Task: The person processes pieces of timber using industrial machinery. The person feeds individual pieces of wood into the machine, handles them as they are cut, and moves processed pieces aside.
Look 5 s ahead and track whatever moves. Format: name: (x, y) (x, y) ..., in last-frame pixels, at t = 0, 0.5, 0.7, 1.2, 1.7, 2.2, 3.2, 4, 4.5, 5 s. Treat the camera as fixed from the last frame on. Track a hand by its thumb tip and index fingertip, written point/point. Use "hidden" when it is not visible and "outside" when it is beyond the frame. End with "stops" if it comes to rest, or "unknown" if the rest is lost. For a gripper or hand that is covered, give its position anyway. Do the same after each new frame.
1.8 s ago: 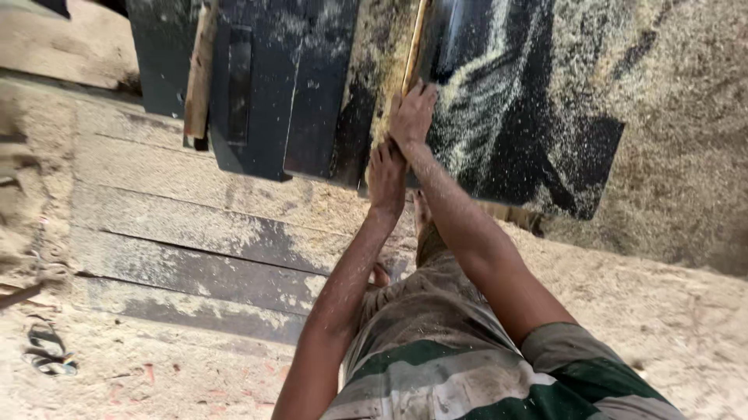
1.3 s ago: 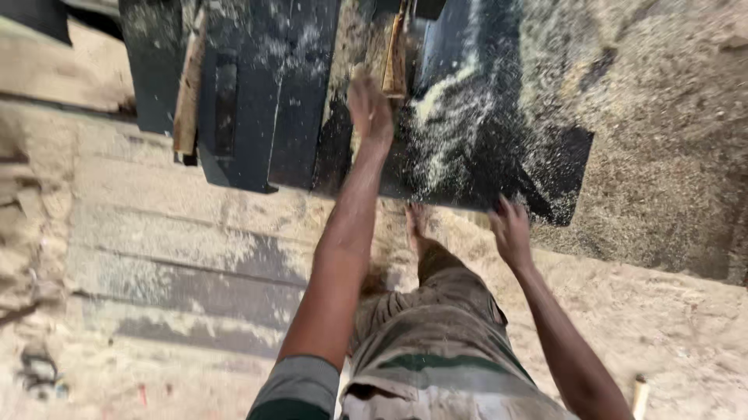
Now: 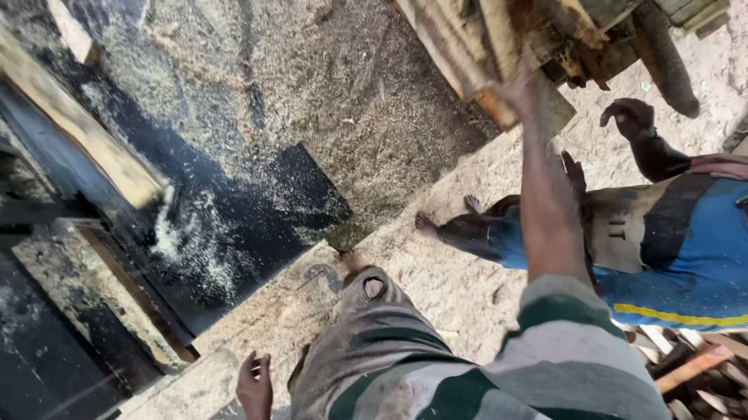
narrow pale wood strip: (79, 123) (79, 123) (79, 123) (79, 123) (136, 214) hidden hidden hidden hidden hidden
long crooked knotty slab: (503, 41) (301, 198) (284, 222) (241, 224) (253, 231) (255, 253) (124, 290) (100, 267) (89, 245) (82, 238)
short squared timber block: hidden hidden hidden hidden hidden hidden (232, 216) (232, 216) (243, 199) (235, 271)
left hand: (272, 345)/(256, 342) (297, 340)/(279, 328) (285, 353)/(272, 335) (220, 365)/(225, 353) outside (274, 382)/(267, 373) (221, 354)/(175, 358) (170, 300)/(111, 311) (146, 264)/(76, 275) (256, 331)/(247, 325)
right hand: (476, 79)/(529, 44) (307, 277)/(316, 266) (283, 313)/(301, 295) (259, 303)/(280, 272) (177, 244)/(180, 202) (242, 279)/(279, 240) (114, 331)/(152, 276) (220, 269)/(213, 246) (292, 223)/(295, 177) (242, 293)/(263, 257)

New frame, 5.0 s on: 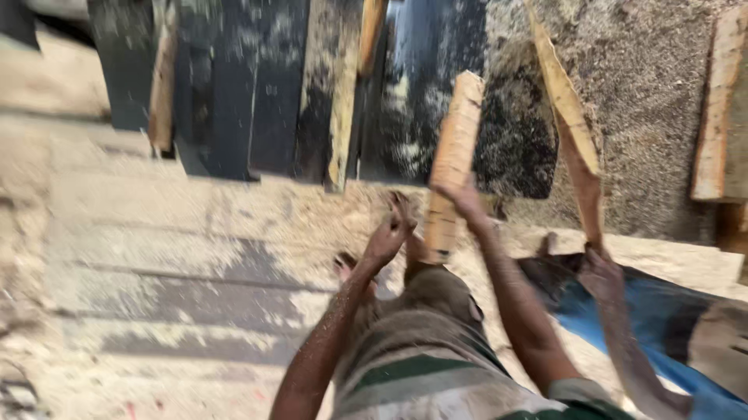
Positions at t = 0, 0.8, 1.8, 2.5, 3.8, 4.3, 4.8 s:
short squared timber block: (452, 161) (363, 82) (373, 28) (370, 36) hidden hidden hidden
pointed slab with red heartwood: (575, 131) (575, 131) (518, 131) (368, 182) (376, 63) (362, 41) (332, 49)
left hand: (409, 216)/(393, 205) (356, 194)/(354, 162) (388, 128)/(391, 118) (355, 312)/(349, 298) (369, 109)/(341, 79) (391, 64)/(360, 19) (363, 274)/(342, 254)
right hand: (430, 181)/(456, 168) (339, 90)/(387, 74) (494, 160)/(522, 146) (338, 248)/(373, 216) (408, 115)/(421, 100) (496, 230)/(508, 219) (637, 178)/(683, 177)

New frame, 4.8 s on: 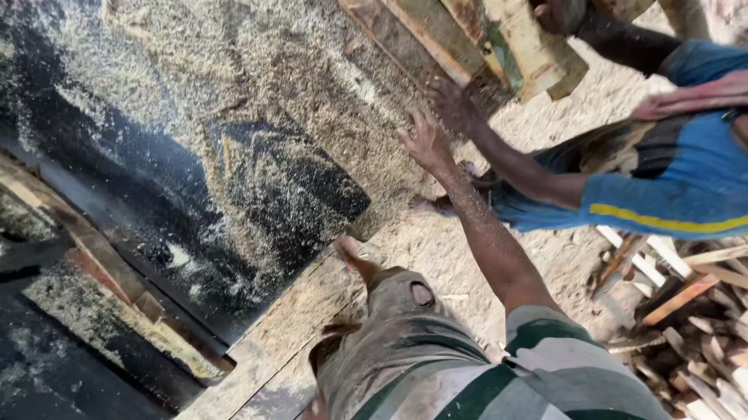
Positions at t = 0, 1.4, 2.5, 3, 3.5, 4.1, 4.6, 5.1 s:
pale slab with greenish bark: (522, 47) (274, 349) (70, 406) outside outside outside outside outside
left hand: (322, 373)/(294, 374) (327, 382)/(345, 363) (219, 335)/(210, 369) (247, 332)/(209, 329) (139, 287)/(97, 279) outside/(309, 419) (309, 416)/(304, 410) (314, 348)/(310, 338)
right hand: (401, 123)/(427, 90) (310, 317)/(285, 343) (104, 341)/(134, 268) (163, 357)/(146, 324) (67, 264)/(55, 236) (102, 196)/(74, 161) (215, 256)/(202, 233) (255, 317)/(250, 278)

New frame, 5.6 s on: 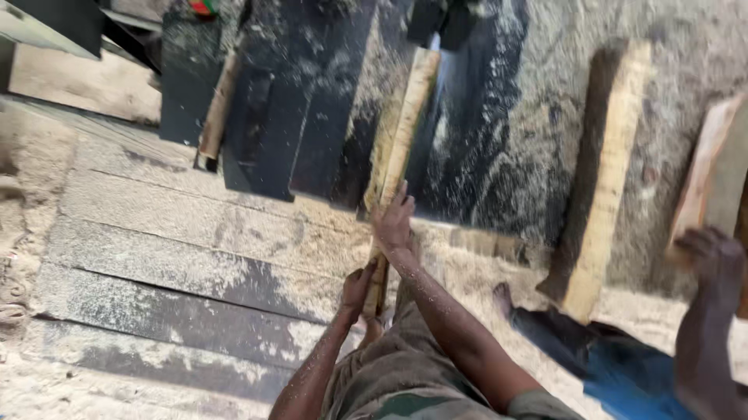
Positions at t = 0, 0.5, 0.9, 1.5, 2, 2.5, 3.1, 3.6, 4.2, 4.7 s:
pale slab with greenish bark: (397, 163) (411, 147) (416, 110) (442, 50) hidden hidden hidden hidden hidden hidden
thick timber with dark bark: (604, 181) (604, 181) (604, 181) (604, 181) (580, 195) (475, 202) (405, 237) (413, 160) (422, 127) (425, 114)
left hand: (376, 257)/(377, 277) (401, 247)/(368, 219) (395, 222)/(391, 202) (397, 120)/(402, 97) (384, 282)/(383, 273) (439, 279)/(419, 269) (374, 340)/(367, 323) (389, 265)/(369, 232) (434, 202)/(395, 139) (398, 181)/(398, 149)
right hand: (369, 190)/(412, 167) (383, 142)/(409, 114) (401, 162)/(419, 140) (514, 162)/(524, 141) (567, 275)/(550, 277) (428, 310)/(445, 289) (389, 299)/(413, 274) (400, 207)/(417, 190) (422, 125)/(432, 113) (431, 128)/(428, 122)

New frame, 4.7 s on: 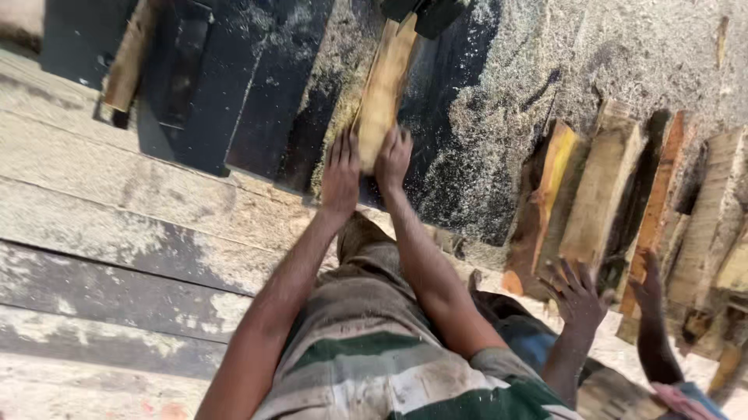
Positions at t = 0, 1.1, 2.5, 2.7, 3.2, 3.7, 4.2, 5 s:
thick timber with dark bark: (385, 96) (471, 34) (373, 106) (373, 101) (381, 75) (399, 77) (416, 79) (355, 146)
left hand: (349, 164)/(353, 130) (294, 262)/(281, 246) (374, 173)/(346, 127) (385, 147)/(356, 92) (348, 126)/(349, 91) (320, 231)/(313, 222) (318, 255)/(304, 239) (319, 272)/(321, 250)
right hand: (391, 114)/(388, 106) (478, 108)/(495, 102) (339, 108)/(398, 80) (351, 69)/(407, 44) (400, 82)/(392, 68) outside (438, 104)/(455, 97) (315, 203)/(341, 189)

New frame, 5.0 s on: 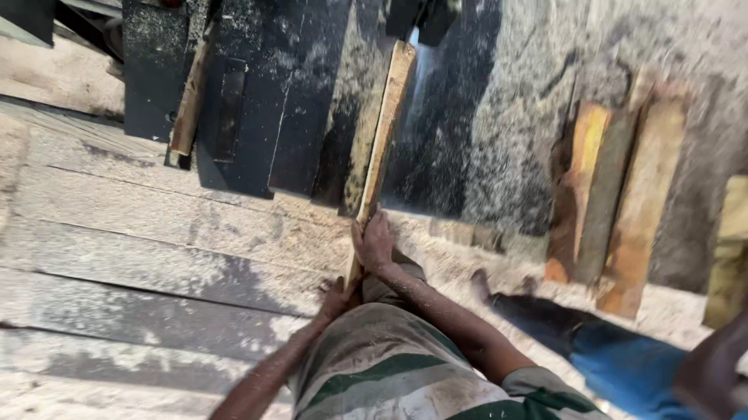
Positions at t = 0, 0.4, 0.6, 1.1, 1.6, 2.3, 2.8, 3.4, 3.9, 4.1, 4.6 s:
thick timber with dark bark: (381, 157) (387, 97) (387, 86) (394, 74) hidden hidden hidden hidden hidden hidden hidden
broad tan wood slab: (643, 201) (643, 201) (643, 201) (643, 201) (643, 201) (654, 182) (563, 229) (417, 216) (395, 147) (393, 132) (396, 121)
left hand: (363, 279)/(363, 259) (390, 183)/(368, 150) (393, 155)/(371, 120) (340, 302)/(322, 283) (332, 299)/(316, 288) (401, 250)/(392, 229) (465, 289)/(459, 242) (372, 267)/(388, 271) (353, 216)/(366, 219) (374, 225)/(359, 215) (370, 205)/(370, 181)
right hand: (351, 214)/(373, 199) (366, 126)/(399, 113) (372, 89)/(399, 81) (412, 113)/(400, 96) (485, 229)/(498, 211) (609, 231)/(661, 224) (508, 252)/(509, 247) (381, 255)/(431, 226) (354, 169)/(416, 136) (358, 142)/(418, 107) (407, 164)/(414, 152)

